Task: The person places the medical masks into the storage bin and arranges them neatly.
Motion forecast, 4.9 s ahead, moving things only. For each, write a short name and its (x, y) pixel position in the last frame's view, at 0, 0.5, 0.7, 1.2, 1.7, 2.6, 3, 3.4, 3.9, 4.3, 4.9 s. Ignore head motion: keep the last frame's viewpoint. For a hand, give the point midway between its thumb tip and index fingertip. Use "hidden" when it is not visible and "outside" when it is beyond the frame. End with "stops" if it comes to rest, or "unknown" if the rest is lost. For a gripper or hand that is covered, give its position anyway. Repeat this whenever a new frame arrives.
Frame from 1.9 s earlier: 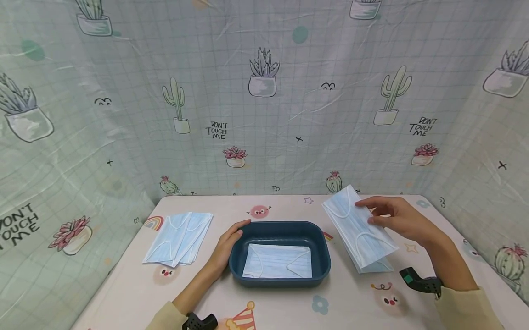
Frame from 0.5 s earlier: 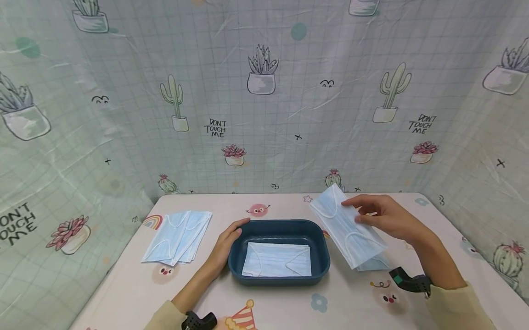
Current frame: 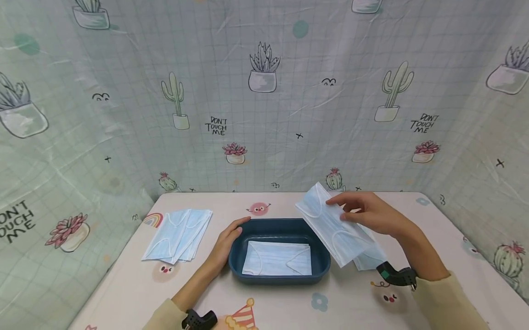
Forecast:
light blue medical mask: (333, 225) (310, 225) (301, 228) (289, 230) (280, 235) (277, 251) stops
right hand: (333, 212) (307, 212) (298, 214) (283, 216) (272, 220) (267, 241) (267, 246) (269, 244) stops

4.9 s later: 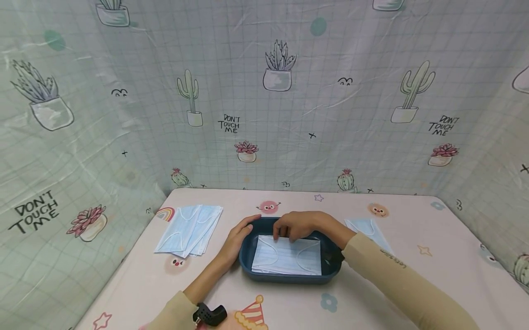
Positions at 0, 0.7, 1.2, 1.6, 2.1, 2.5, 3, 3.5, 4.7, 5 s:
light blue medical mask: (369, 231) (369, 231) (369, 231) (369, 231) (369, 231) (369, 231) (369, 231) (369, 231) (382, 244) (382, 244)
right hand: (282, 242) (284, 229) (313, 219) (343, 215) (362, 216) (373, 224) (380, 232) (381, 233) (379, 241) (380, 241)

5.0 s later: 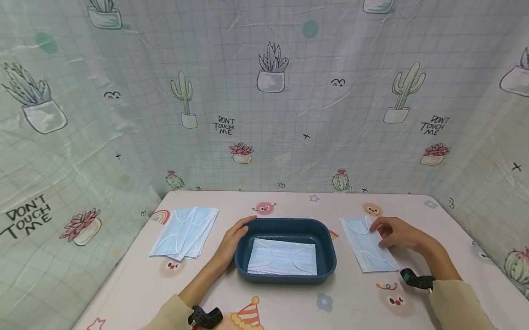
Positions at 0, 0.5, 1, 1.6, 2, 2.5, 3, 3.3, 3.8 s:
light blue medical mask: (369, 244) (371, 244) (372, 239) (370, 234) (367, 230) (362, 226) (356, 226) (352, 227) (345, 224)
right hand: (374, 240) (375, 235) (375, 232) (374, 225) (371, 220) (367, 216) (360, 216) (357, 216) (349, 212)

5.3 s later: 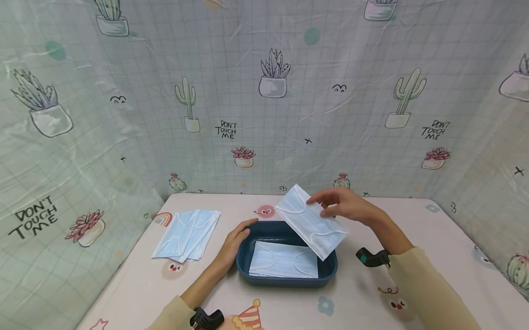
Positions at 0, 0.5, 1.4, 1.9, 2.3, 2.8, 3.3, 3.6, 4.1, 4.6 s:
light blue medical mask: (312, 222) (298, 231) (286, 253) (282, 258) stops
right hand: (313, 210) (298, 218) (281, 241) (277, 248) (278, 245) stops

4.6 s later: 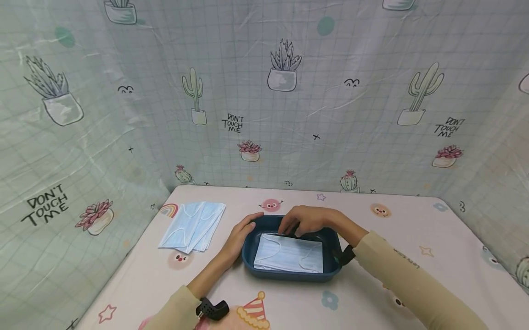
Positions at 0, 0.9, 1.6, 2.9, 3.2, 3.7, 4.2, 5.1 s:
right hand: (287, 236) (309, 216) (323, 216) (314, 217) stops

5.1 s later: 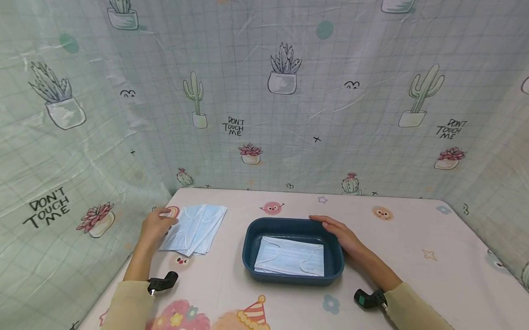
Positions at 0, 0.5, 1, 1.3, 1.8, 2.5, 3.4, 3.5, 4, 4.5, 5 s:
light blue medical mask: (182, 228) (182, 228) (182, 228) (181, 228) (180, 229) (184, 226) (195, 207) (199, 205) (207, 201) (222, 203) (234, 207)
left hand: (170, 217) (168, 225) (167, 226) (166, 223) (169, 227) (173, 227) (183, 207) (185, 205) (193, 201) (209, 202) (220, 204)

